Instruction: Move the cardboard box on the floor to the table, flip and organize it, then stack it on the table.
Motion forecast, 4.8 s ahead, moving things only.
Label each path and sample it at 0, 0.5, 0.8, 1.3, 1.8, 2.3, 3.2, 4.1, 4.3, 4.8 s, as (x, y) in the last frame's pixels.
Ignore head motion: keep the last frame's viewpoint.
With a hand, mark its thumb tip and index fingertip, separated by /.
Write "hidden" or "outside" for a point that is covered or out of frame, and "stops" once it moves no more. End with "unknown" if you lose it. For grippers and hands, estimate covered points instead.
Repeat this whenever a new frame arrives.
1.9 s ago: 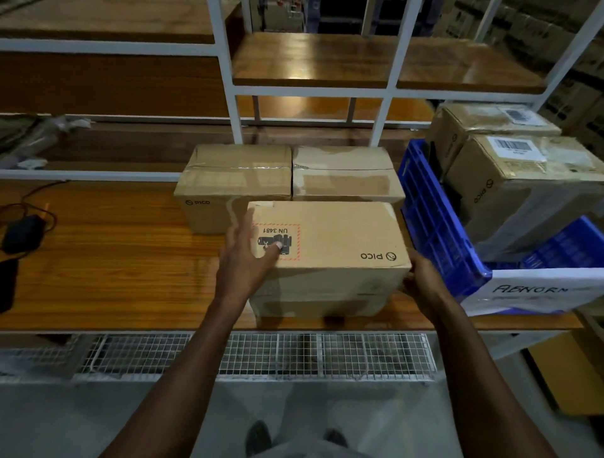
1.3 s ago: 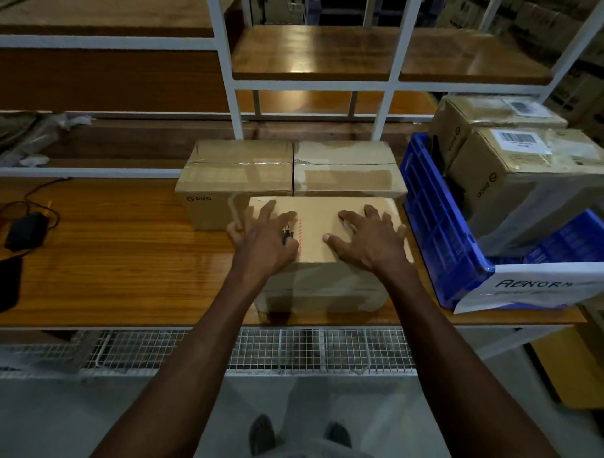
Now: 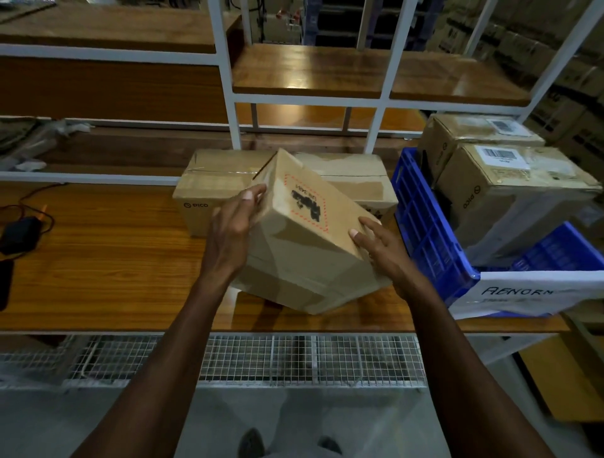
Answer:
PICO cardboard box: (307, 234) (320, 239) (338, 245) (341, 246) (340, 247) (358, 238) (343, 207) (285, 134) (306, 125) (339, 133)
left hand: (246, 191)/(267, 181) (290, 201)/(297, 182) (319, 208)/(322, 186) (324, 211)/(327, 191) (269, 203)/(275, 191) (273, 289)/(294, 304) (254, 239)/(252, 215) (199, 118)/(209, 101) (224, 115)/(232, 102) (271, 121)/(284, 123)
right hand: (353, 229)/(358, 216) (376, 254)/(364, 248) (406, 202)/(401, 188) (361, 216)/(363, 202) (359, 212)/(365, 200) (391, 198)/(396, 185) (440, 194)/(410, 203) (366, 116)/(342, 130) (379, 105)/(356, 122) (407, 112)/(388, 129)

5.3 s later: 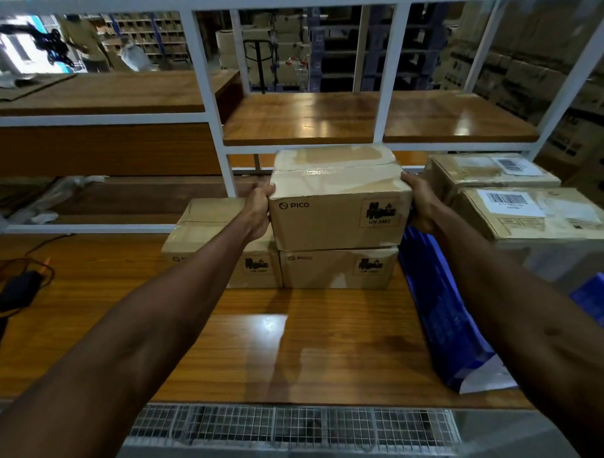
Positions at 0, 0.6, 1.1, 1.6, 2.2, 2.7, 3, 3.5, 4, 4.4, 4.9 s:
left hand: (274, 189)/(286, 186) (278, 188)/(292, 185) (278, 187)/(292, 185) (279, 186)/(292, 184) (278, 188)/(292, 184) (270, 175)/(272, 172) (288, 205)/(278, 192) (308, 319)/(325, 317) outside outside unknown
right hand: (401, 173)/(388, 184) (406, 179)/(392, 189) (405, 181)/(392, 193) (404, 181)/(393, 194) (401, 179)/(390, 194) (419, 184)/(402, 194) (454, 206)/(434, 207) (538, 415)/(490, 392) outside unknown

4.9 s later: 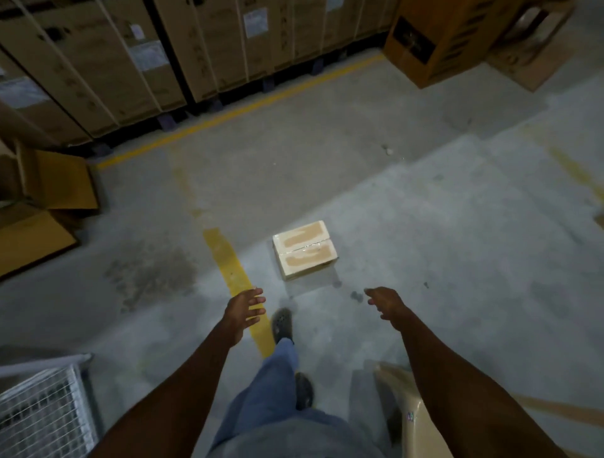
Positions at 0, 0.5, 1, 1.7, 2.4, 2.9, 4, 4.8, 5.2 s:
PICO cardboard box: (305, 249) (305, 249) (305, 248) (306, 250) (281, 205) (202, 225) outside outside outside
left hand: (257, 290)/(265, 295) (272, 245)/(274, 248) (286, 250)/(278, 253) (288, 246)/(286, 252) (240, 206)/(235, 207) (128, 266)/(125, 268) unknown
right hand: (365, 293)/(367, 302) (335, 234)/(339, 241) (320, 242)/(327, 242) (318, 237)/(320, 238) (302, 180)/(304, 179) (230, 178)/(228, 172) outside unknown

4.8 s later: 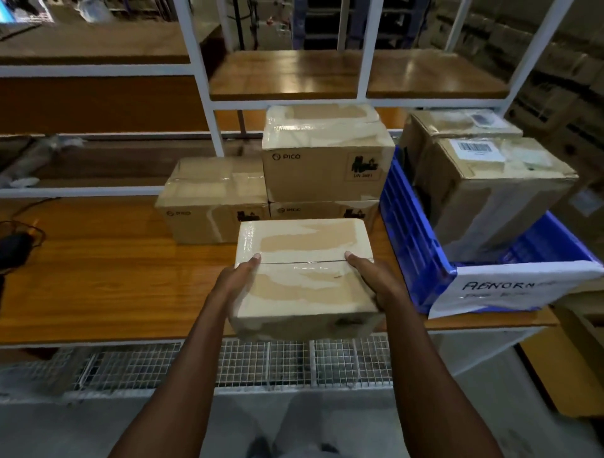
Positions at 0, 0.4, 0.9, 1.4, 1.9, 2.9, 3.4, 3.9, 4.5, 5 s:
PICO cardboard box: (306, 278) (299, 269) (301, 268) (302, 267) (303, 266) (299, 267) (302, 265) (304, 247) (302, 239) (306, 246)
left hand: (259, 256)/(257, 274) (261, 247)/(254, 256) (291, 246)/(286, 224) (289, 258)/(283, 237) (287, 267)/(283, 246) (279, 302)/(271, 271) (272, 285)/(252, 251) (264, 228)/(247, 201) (266, 203)/(252, 185) (281, 215)/(275, 196)
right hand: (347, 254)/(350, 261) (333, 240)/(352, 222) (318, 244)/(332, 221) (296, 248)/(308, 222) (292, 270)/(291, 253) (322, 300)/(332, 276) (335, 285)/(345, 258) (333, 222)/(351, 202) (328, 199)/(346, 185) (323, 207)/(340, 191)

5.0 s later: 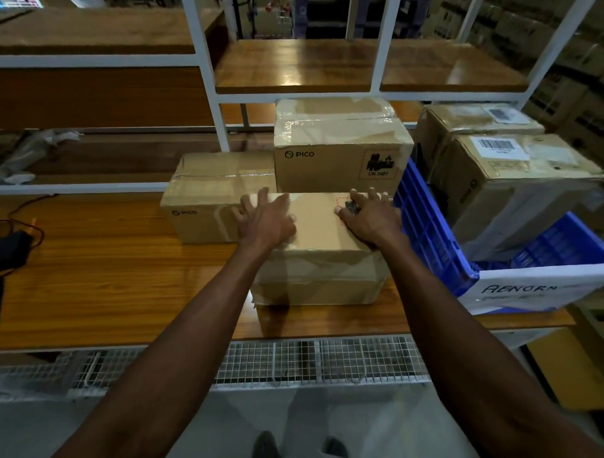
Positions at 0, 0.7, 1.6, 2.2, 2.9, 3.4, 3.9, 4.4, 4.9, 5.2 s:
PICO cardboard box: (320, 247) (318, 249) (319, 250) (312, 247) (313, 231) (322, 238) stops
left hand: (295, 216)/(288, 195) (320, 263)/(314, 226) (278, 256)/(232, 228) (252, 255)/(249, 248) (263, 203)/(275, 189) (281, 209)/(280, 182) (308, 203)/(305, 173) (313, 203)/(305, 177) (297, 210)/(294, 192) (287, 214)/(287, 194)
right hand: (338, 208)/(354, 190) (322, 226)/(323, 213) (357, 239)/(357, 237) (358, 239)/(370, 222) (375, 264)/(358, 273) (391, 217)/(386, 209) (342, 196)/(354, 182) (324, 214)/(333, 195) (327, 213)/(336, 193) (329, 213)/(338, 195)

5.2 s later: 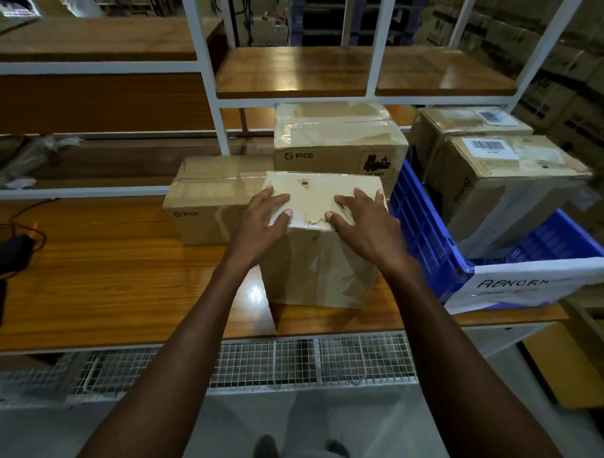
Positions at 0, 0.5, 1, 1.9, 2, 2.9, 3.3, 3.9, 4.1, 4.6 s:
PICO cardboard box: (321, 238) (321, 237) (306, 235) (331, 251) (331, 252) (330, 248) (319, 272) stops
left hand: (289, 212)/(288, 193) (269, 206)/(276, 206) (270, 206)/(273, 193) (319, 228)/(307, 207) (318, 233)/(305, 212) (303, 270)/(260, 209) (281, 312)/(231, 260) (284, 276)/(279, 250) (298, 274)/(292, 251) (298, 273)/(289, 254)
right hand: (329, 211)/(337, 194) (328, 204)/(341, 192) (368, 220)/(368, 216) (350, 227)/(363, 209) (351, 228)/(364, 209) (362, 255)/(407, 213) (360, 293)/(393, 252) (350, 283)/(358, 270) (347, 278)/(359, 271) (334, 263)/(343, 242)

